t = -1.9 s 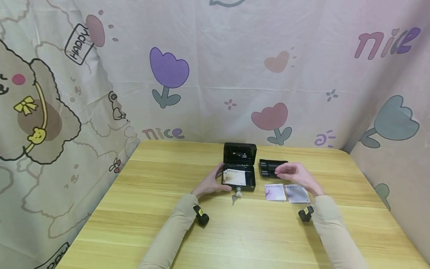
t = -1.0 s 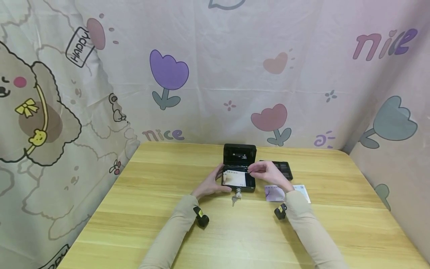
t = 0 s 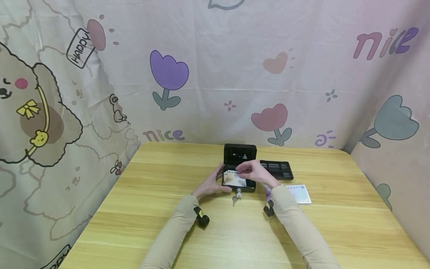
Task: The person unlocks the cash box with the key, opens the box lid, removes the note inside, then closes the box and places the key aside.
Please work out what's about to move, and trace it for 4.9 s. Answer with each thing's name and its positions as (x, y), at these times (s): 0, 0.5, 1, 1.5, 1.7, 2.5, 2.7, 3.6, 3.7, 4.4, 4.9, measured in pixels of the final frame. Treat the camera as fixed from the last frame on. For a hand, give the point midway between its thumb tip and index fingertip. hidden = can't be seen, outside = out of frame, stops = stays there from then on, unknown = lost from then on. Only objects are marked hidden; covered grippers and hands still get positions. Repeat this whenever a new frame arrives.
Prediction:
orange-tinted folded banknote: (234, 179) (234, 179) (235, 179) (235, 179) (235, 179) (236, 177) (236, 177) (236, 175) (237, 174) (249, 175) (272, 179)
right hand: (234, 174) (232, 175) (232, 174) (231, 174) (231, 174) (230, 169) (230, 169) (233, 166) (234, 165) (245, 165) (269, 168)

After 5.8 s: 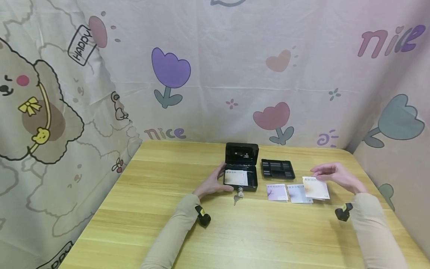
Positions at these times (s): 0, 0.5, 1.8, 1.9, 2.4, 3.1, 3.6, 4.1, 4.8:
right hand: (313, 176) (319, 178) (315, 181) (313, 178) (275, 169) (241, 172) (235, 173) (231, 174) (230, 170)

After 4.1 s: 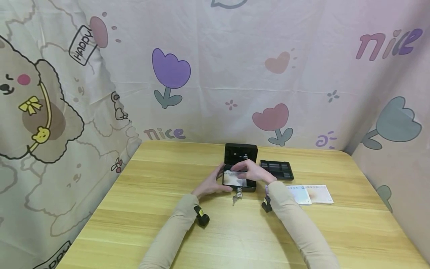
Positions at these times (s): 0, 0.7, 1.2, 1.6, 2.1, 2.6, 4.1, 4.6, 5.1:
orange-tinted folded banknote: (234, 179) (234, 177) (234, 178) (235, 178) (235, 177) (236, 174) (258, 175) (283, 179) (308, 181)
right hand: (230, 175) (230, 171) (230, 172) (231, 171) (232, 169) (233, 165) (257, 163) (280, 168) (305, 170)

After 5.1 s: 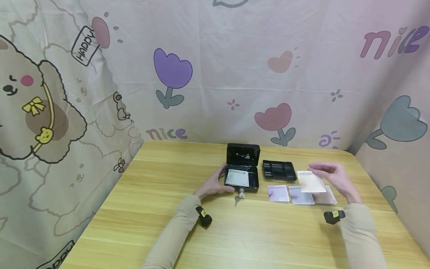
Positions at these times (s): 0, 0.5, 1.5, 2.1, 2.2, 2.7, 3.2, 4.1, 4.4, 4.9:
orange-tinted folded banknote: (311, 182) (333, 185) (346, 194) stops
right hand: (309, 170) (330, 173) (343, 181) (339, 172) (334, 169) (304, 165) (276, 167) (244, 173) (240, 172) (236, 173)

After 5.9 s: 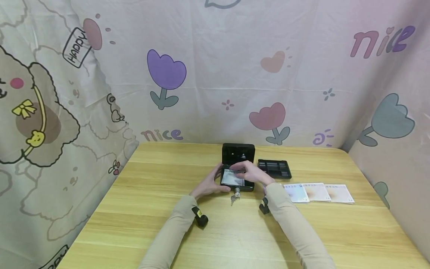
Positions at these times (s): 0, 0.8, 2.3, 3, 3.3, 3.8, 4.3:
pale green folded banknote: (232, 178) (233, 178) (234, 178) (236, 174) (236, 171) (243, 173) (260, 187)
right hand: (229, 173) (228, 174) (228, 172) (231, 165) (232, 161) (240, 162) (255, 176)

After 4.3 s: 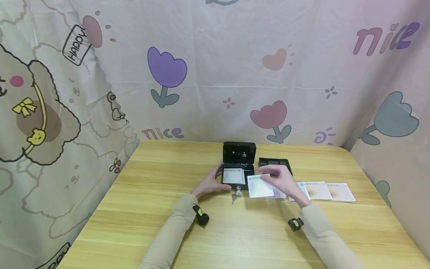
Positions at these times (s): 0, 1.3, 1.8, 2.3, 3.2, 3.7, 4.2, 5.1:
pale green folded banknote: (261, 186) (282, 211) stops
right hand: (256, 175) (277, 199) (276, 201) (275, 201) (280, 192) (273, 185) (263, 180) (241, 171)

